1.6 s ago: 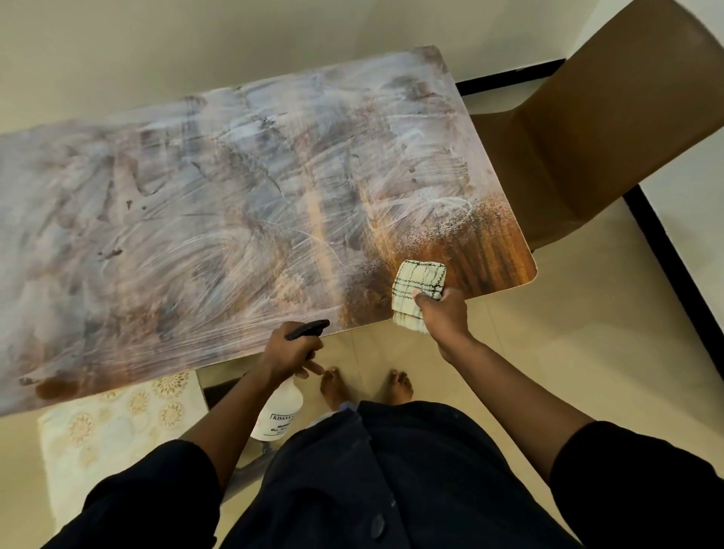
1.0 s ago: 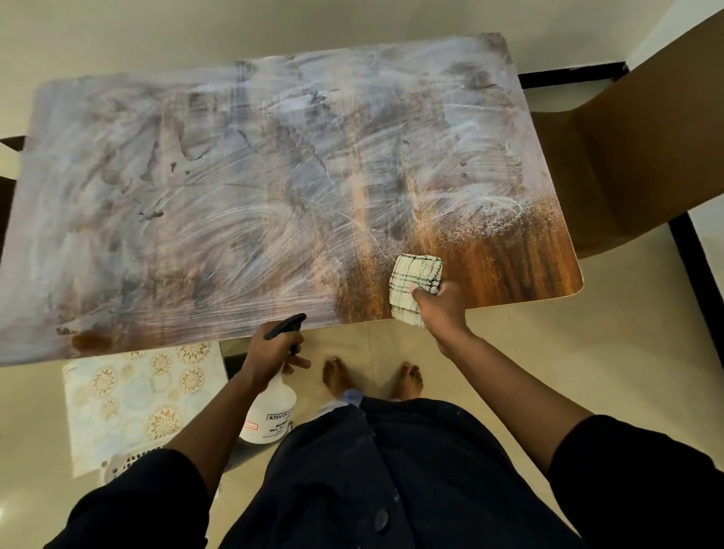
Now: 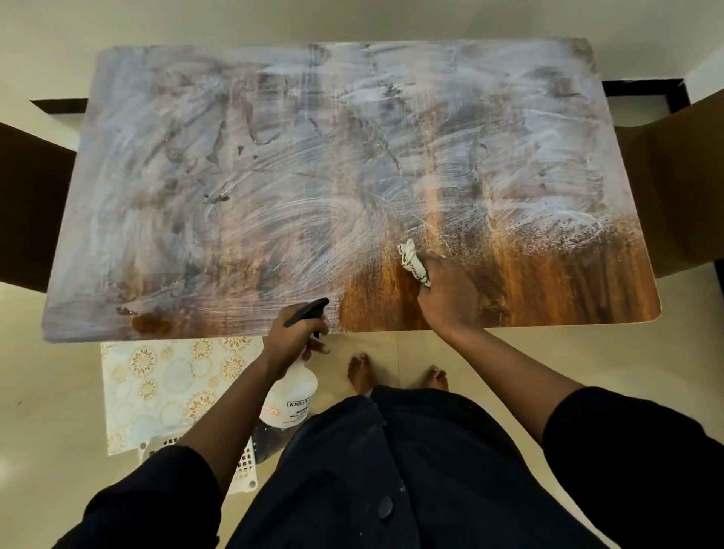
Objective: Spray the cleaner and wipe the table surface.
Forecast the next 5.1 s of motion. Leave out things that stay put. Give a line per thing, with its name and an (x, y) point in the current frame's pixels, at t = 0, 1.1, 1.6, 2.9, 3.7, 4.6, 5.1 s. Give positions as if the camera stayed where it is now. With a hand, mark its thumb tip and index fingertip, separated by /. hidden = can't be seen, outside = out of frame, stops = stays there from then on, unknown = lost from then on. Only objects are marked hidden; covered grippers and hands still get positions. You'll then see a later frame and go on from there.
white spray bottle with black trigger: (291, 384) (390, 358) (464, 348) (496, 351) (370, 376) (284, 386) (256, 398)
folded checkered cloth: (414, 263) (553, 280) (586, 280) (641, 270) (425, 296) (381, 290) (301, 306)
left hand: (323, 330)/(325, 323) (432, 313)/(436, 310) (497, 301)/(504, 296) (525, 301)/(528, 303) (395, 319)/(399, 317) (303, 328)/(306, 327) (273, 339)/(277, 338)
right hand: (430, 282)/(419, 253) (544, 302)/(554, 272) (563, 303)/(572, 275) (626, 290)/(636, 268) (420, 323)/(412, 301) (382, 320)/(370, 295) (315, 332)/(298, 314)

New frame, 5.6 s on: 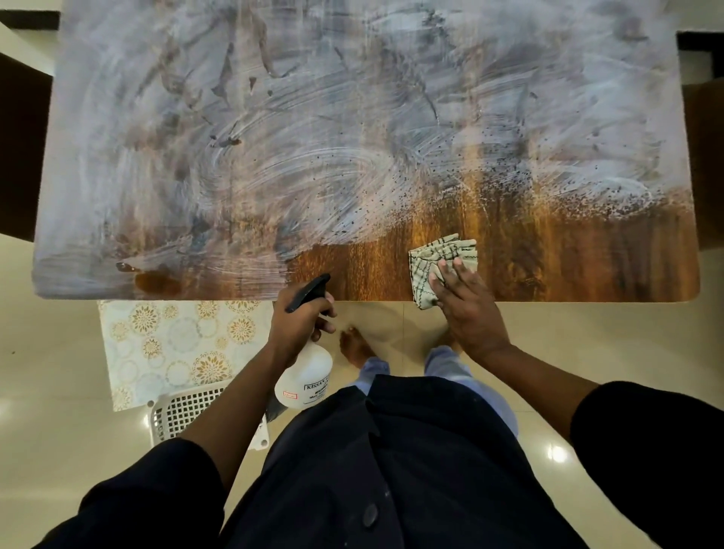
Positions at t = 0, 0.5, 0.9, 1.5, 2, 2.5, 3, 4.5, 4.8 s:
white spray bottle with black trigger: (304, 364) (269, 370) (283, 362) (432, 335) (535, 322) (545, 293) (554, 263) (622, 244) (631, 243)
folded checkered cloth: (441, 268) (310, 278) (332, 278) (562, 268) (653, 267) (658, 263) (663, 258) (672, 140) (675, 166)
left hand: (327, 306)/(330, 306) (276, 308)/(280, 303) (299, 297)/(303, 297) (482, 283)/(472, 284) (587, 277)/(574, 281) (592, 255)/(591, 255) (600, 216)/(589, 224) (632, 190)/(649, 182) (636, 190)/(663, 178)
right hand: (445, 298)/(435, 275) (333, 303)/(302, 288) (358, 302)/(332, 287) (561, 300)/(554, 276) (631, 287)/(639, 270) (625, 281)/(635, 259) (620, 266)/(658, 245) (655, 167)/(666, 130) (661, 197)/(671, 162)

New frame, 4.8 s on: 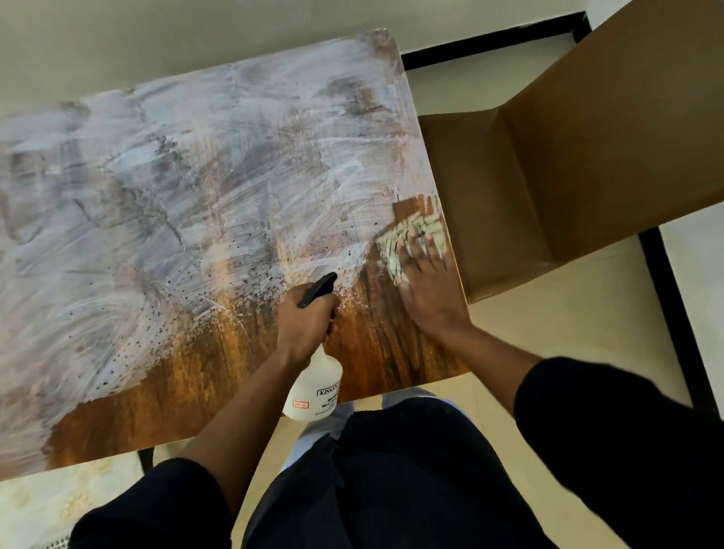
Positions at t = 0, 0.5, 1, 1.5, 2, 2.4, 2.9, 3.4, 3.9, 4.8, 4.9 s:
white spray bottle with black trigger: (315, 372) (323, 338) (324, 285) (324, 281) (308, 300) (310, 321) (293, 333) (265, 329) (286, 284) (347, 259) (345, 254)
folded checkered cloth: (409, 243) (421, 222) (410, 220) (405, 204) (392, 154) (382, 276) (369, 170) (374, 278) (401, 190) (433, 231) (428, 217)
left hand: (333, 303)/(338, 295) (344, 273)/(349, 267) (338, 219)/(342, 193) (345, 218)/(350, 212) (325, 236)/(328, 222) (324, 254)/(328, 245) (315, 262)/(318, 249) (292, 262)/(297, 256) (309, 223)/(313, 227) (361, 197)/(369, 185) (361, 194)/(368, 186)
right hand: (404, 278)/(406, 240) (409, 254)/(414, 219) (401, 255)/(405, 219) (395, 232)/(401, 198) (380, 184)/(385, 152) (377, 320)/(374, 281) (361, 197)/(360, 165) (360, 314)/(364, 280) (390, 217)/(398, 184) (424, 265)/(431, 231) (419, 251)/(425, 217)

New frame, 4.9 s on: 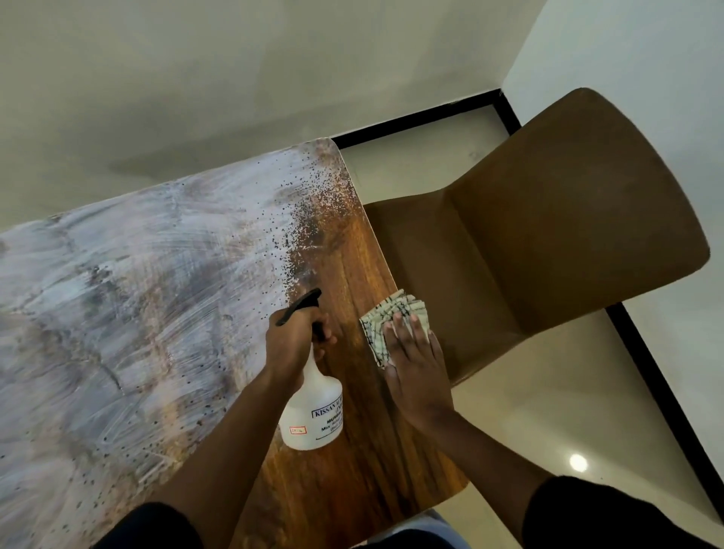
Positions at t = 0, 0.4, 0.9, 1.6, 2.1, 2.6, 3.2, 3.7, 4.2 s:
white spray bottle with black trigger: (311, 394) (301, 353) (278, 304) (278, 285) (279, 285) (271, 292) (270, 319) (264, 330) (265, 347)
folded checkered cloth: (395, 325) (345, 219) (356, 248) (334, 187) (328, 165) (334, 174) (323, 159) (291, 177) (312, 264)
left hand: (321, 321)/(328, 313) (305, 285)/(312, 279) (278, 234)/(276, 210) (284, 215)/(285, 197) (284, 213)/(284, 194) (273, 219)/(269, 194) (265, 242)/(260, 218) (258, 255)/(253, 233) (258, 271)/(250, 249)
right hand: (391, 362)/(391, 325) (343, 247)/(339, 215) (352, 280)/(349, 249) (329, 218)/(328, 189) (321, 189)/(324, 163) (329, 199)/(332, 172) (315, 180)/(317, 152) (291, 206)/(280, 177) (312, 299)/(303, 266)

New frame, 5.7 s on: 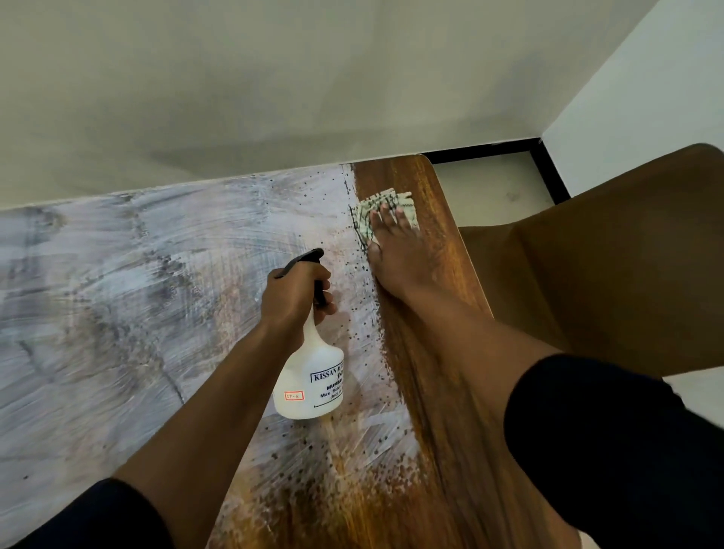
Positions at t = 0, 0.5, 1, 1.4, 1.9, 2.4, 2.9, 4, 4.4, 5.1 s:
white spray bottle with black trigger: (309, 362) (301, 356) (288, 360) (261, 343) (226, 327) (208, 331) (202, 336) (160, 361) (133, 370) (76, 368)
folded checkered cloth: (385, 217) (385, 278) (387, 196) (272, 209) (396, 181) (323, 198) (337, 180) (266, 214) (325, 208) (272, 195)
left hand: (323, 275)/(325, 251) (315, 270)/(317, 256) (308, 272)/(311, 247) (265, 252)/(270, 240) (230, 239)/(230, 211) (230, 244)/(235, 219) (226, 251)/(231, 222) (180, 267)/(187, 239) (153, 274)/(161, 244) (83, 273)/(93, 243)
right hand: (373, 242)/(377, 211) (374, 309)/(378, 277) (368, 211)/(378, 185) (271, 247)/(261, 216) (388, 197)/(389, 176) (323, 223)/(318, 196) (329, 198)/(323, 171) (268, 237)/(262, 216) (312, 226)/(309, 205) (264, 210)/(268, 187)

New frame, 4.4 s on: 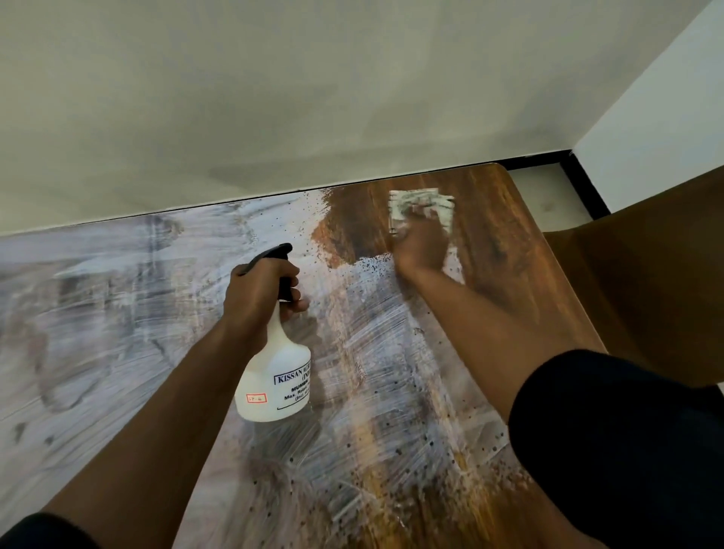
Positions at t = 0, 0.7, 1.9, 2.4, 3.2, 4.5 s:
white spray bottle with black trigger: (274, 362) (216, 361) (146, 389) (150, 435) (68, 476) outside
folded checkered cloth: (421, 212) (369, 200) (173, 245) (305, 220) (220, 246) (52, 256)
left hand: (291, 271)/(293, 243) (224, 271)/(227, 244) (155, 294)/(161, 280) (147, 333)/(139, 308) (39, 372)/(30, 336) outside
right hand: (408, 228)/(403, 209) (362, 214)/(363, 193) (178, 282)/(160, 264) (303, 241)/(301, 216) (217, 267)/(211, 244) (49, 278)/(38, 254)

